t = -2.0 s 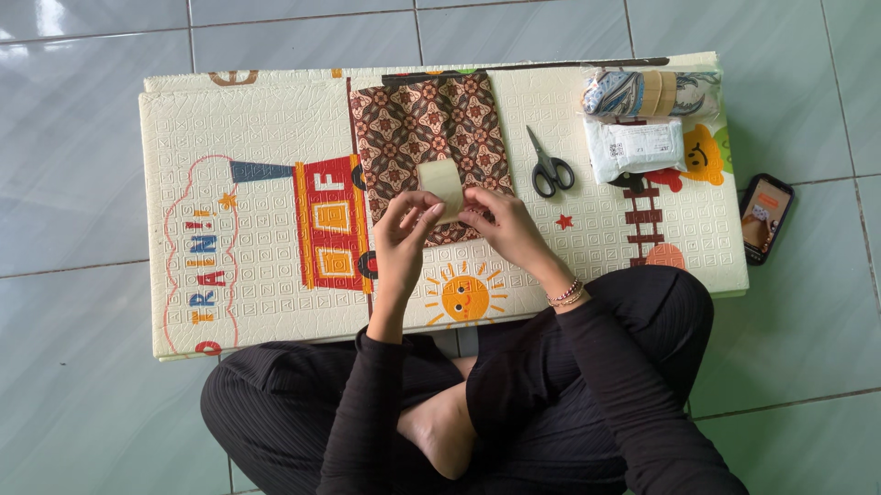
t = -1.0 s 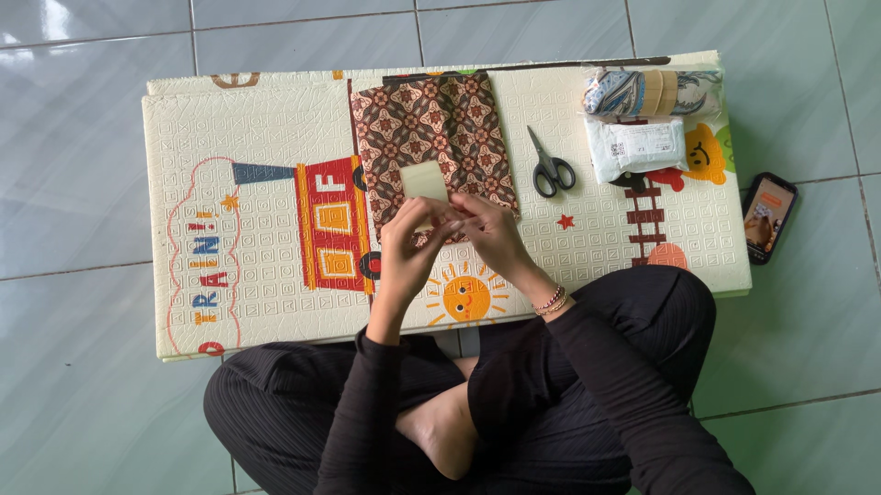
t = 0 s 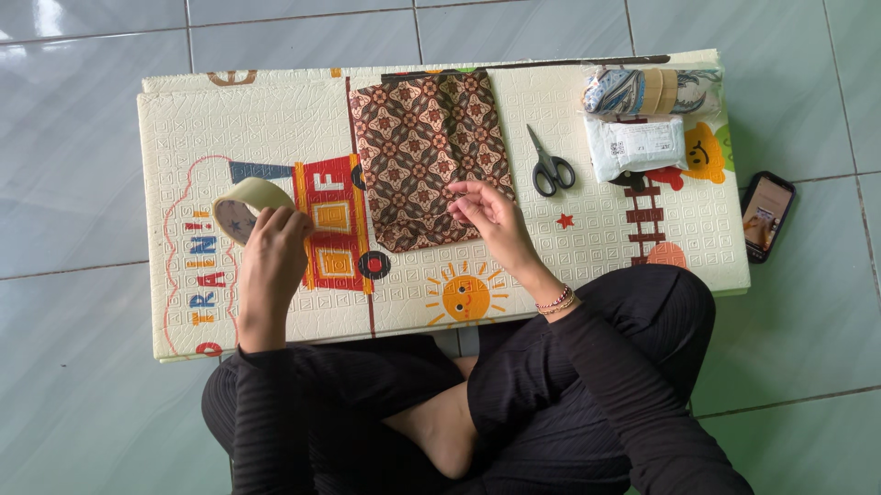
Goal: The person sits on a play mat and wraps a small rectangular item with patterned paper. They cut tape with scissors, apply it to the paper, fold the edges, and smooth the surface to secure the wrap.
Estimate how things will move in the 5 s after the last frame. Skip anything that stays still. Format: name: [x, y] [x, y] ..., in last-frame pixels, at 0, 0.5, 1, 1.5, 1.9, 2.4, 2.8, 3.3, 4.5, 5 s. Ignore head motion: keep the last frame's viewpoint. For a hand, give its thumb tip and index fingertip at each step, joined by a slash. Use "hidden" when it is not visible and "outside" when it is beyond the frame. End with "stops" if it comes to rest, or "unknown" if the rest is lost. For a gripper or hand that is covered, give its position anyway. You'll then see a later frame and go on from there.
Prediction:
roll of clear tape: [253, 210] [281, 198] stops
small piece of clear tape: [449, 202] [465, 187] [463, 194] [461, 202] [455, 216] [474, 205] [456, 220] [450, 226] hidden hidden
left hand: [306, 229]/[307, 229] [341, 219]/[336, 219] [407, 203]/[400, 204] [451, 218]/[443, 217] [454, 217]/[446, 216] [420, 208]/[421, 208] [469, 263]/[435, 225] [467, 269]/[432, 237] [468, 261]/[438, 227] [479, 262]/[445, 220]
right hand: [460, 202]/[449, 191] [476, 187]/[467, 176] [525, 161]/[518, 152] [477, 201]/[471, 192] [464, 217]/[467, 209] [482, 200]/[485, 200] [470, 216]/[471, 216] [463, 222]/[467, 223] [457, 221]/[468, 223] [464, 218]/[490, 225]

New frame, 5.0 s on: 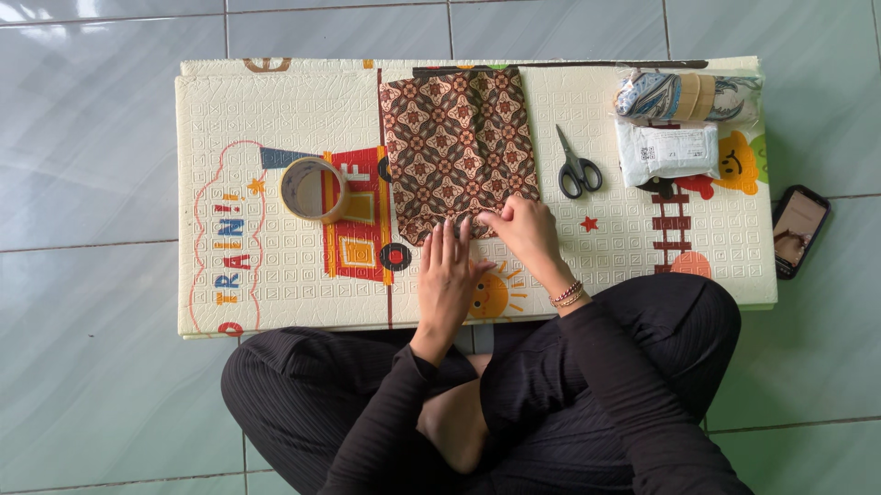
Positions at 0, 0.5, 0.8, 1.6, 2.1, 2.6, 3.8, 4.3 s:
package in brown patterned paper: [460, 155] [463, 154] [468, 144] [473, 143] [472, 140] [470, 149] [475, 163] [478, 164]
black-handled scissors: [574, 162] [574, 162] [574, 162] [590, 167] [591, 179] stops
left hand: [495, 262]/[463, 218] [504, 267]/[459, 221] [485, 239]/[431, 200] [423, 198]/[436, 161] [445, 248]/[441, 200] [425, 240]/[435, 218] [416, 230]/[414, 227] [404, 243]/[404, 232]
right hand: [482, 217]/[507, 225] [512, 204]/[522, 196] [494, 211]/[496, 210] [563, 192]/[589, 163] [480, 229]/[474, 187] [459, 239]/[448, 207] [437, 234]/[438, 229] [438, 231]/[442, 231]

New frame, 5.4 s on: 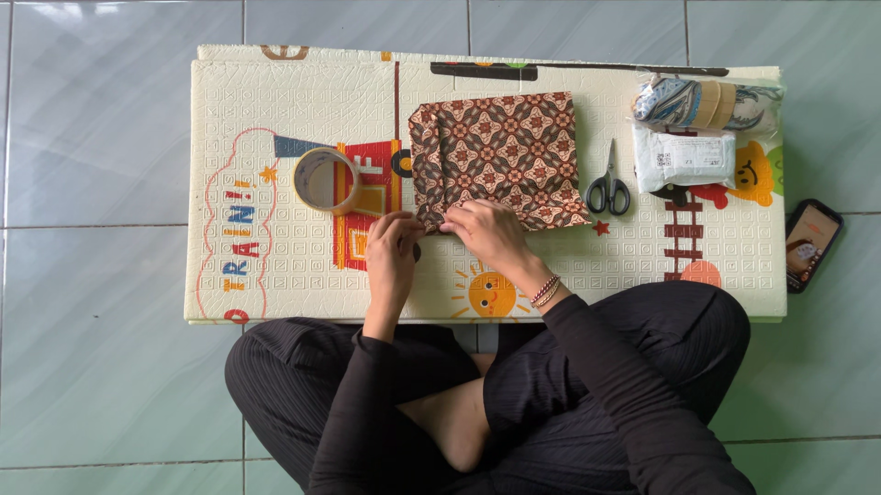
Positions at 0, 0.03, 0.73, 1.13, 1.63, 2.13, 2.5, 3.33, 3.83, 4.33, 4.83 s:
left hand: [420, 231]/[417, 225] [420, 230]/[418, 226] [420, 230]/[418, 216] [426, 237]/[429, 214] [428, 244]/[426, 213] [432, 239]/[417, 206] [429, 230]/[416, 207] [428, 228]/[434, 208] [432, 232]/[443, 214] [450, 223]/[432, 228] [451, 223]/[410, 216]
right hand: [442, 226]/[450, 223] [442, 227]/[451, 224] [442, 223]/[453, 223] [437, 231]/[440, 227] [436, 223]/[438, 223] [434, 222]/[438, 222] [433, 221]/[441, 221] [500, 228]/[504, 225] [503, 228]/[508, 223] [503, 225]/[511, 221] [505, 226]/[516, 223]

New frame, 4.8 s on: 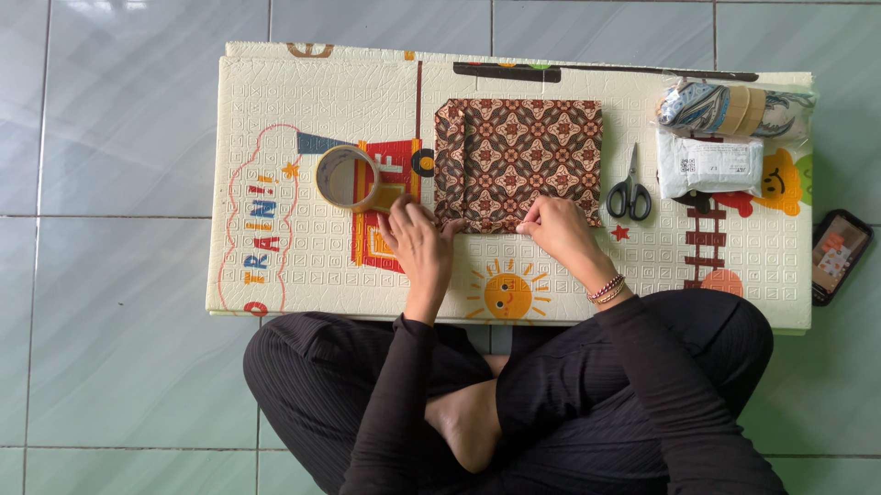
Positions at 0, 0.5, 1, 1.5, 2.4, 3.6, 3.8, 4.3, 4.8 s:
left hand: [466, 223]/[425, 214] [457, 219]/[465, 217] [474, 224]/[463, 222] [487, 245]/[494, 226] [486, 259]/[507, 221] [498, 262]/[526, 217] [482, 248]/[501, 212] [469, 264]/[454, 225] [431, 246]/[459, 217]
right hand: [519, 228]/[531, 226] [517, 229]/[531, 227] [517, 229]/[531, 225] [515, 231]/[538, 211] [530, 268]/[545, 226] [522, 271]/[546, 223] [529, 269]/[545, 224] [533, 255]/[541, 230] [493, 234]/[478, 222]

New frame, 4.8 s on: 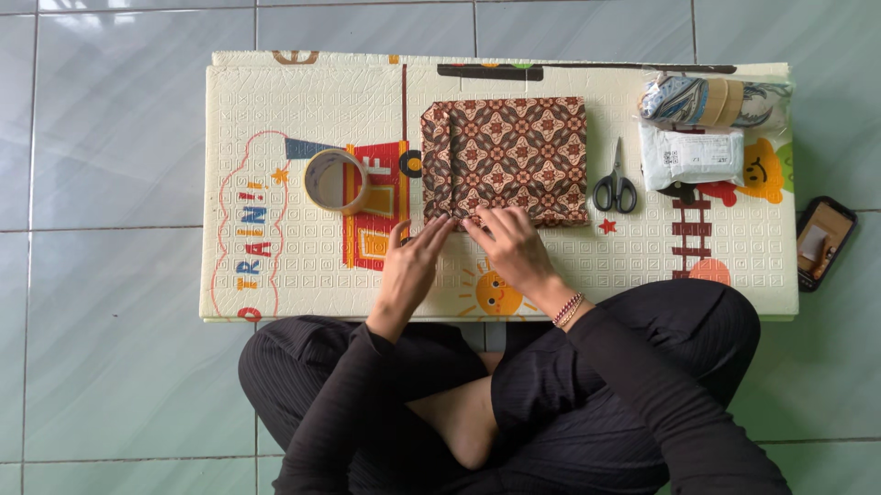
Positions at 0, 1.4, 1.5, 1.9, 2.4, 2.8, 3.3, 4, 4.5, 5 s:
package in brown patterned paper: [504, 164] [523, 178] [518, 179] [502, 167] [498, 170] [483, 167] [482, 167] [473, 162] [470, 161] [459, 157]
left hand: [423, 246]/[449, 216] [454, 225]/[465, 212] [453, 223]/[458, 219] [427, 215]/[440, 212] [455, 229]/[461, 223] [427, 218]/[435, 224] [465, 229]/[471, 229] [464, 219]/[476, 208] [464, 212]/[465, 224] [477, 209]/[477, 196]
right hand: [484, 232]/[468, 220] [476, 227]/[475, 223] [469, 231]/[471, 225] [484, 218]/[478, 209] [476, 225]/[467, 219] [486, 215]/[480, 208] [481, 222]/[477, 219] [495, 211]/[484, 211] [486, 214]/[481, 214] [507, 198]/[499, 199]

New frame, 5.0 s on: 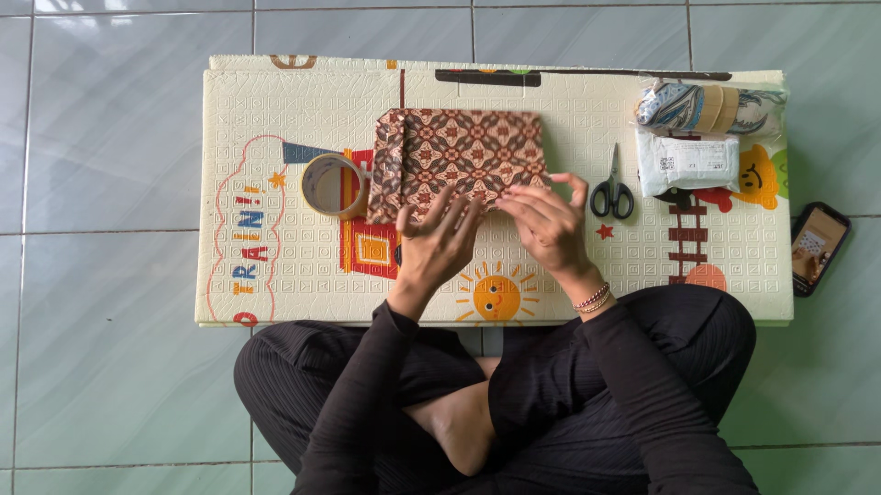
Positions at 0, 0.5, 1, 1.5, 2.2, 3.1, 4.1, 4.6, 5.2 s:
package in brown patterned paper: [458, 164] [450, 161] [451, 162] [448, 155] [456, 162] [480, 171] [478, 173] [493, 168] [504, 168]
left hand: [476, 215]/[476, 202] [463, 210]/[479, 217] [474, 212]/[487, 208] [472, 203]/[483, 205] [450, 199]/[459, 200] [453, 220]/[460, 211] [441, 221]/[443, 221] [447, 226]/[448, 212] [438, 223]/[442, 200]
right hand: [506, 204]/[498, 206] [508, 207]/[496, 206] [505, 207]/[496, 199] [525, 201]/[507, 203] [517, 205]/[517, 188] [510, 208]/[488, 209] [476, 222]/[464, 221] [483, 214]/[465, 216] [487, 211]/[467, 210]

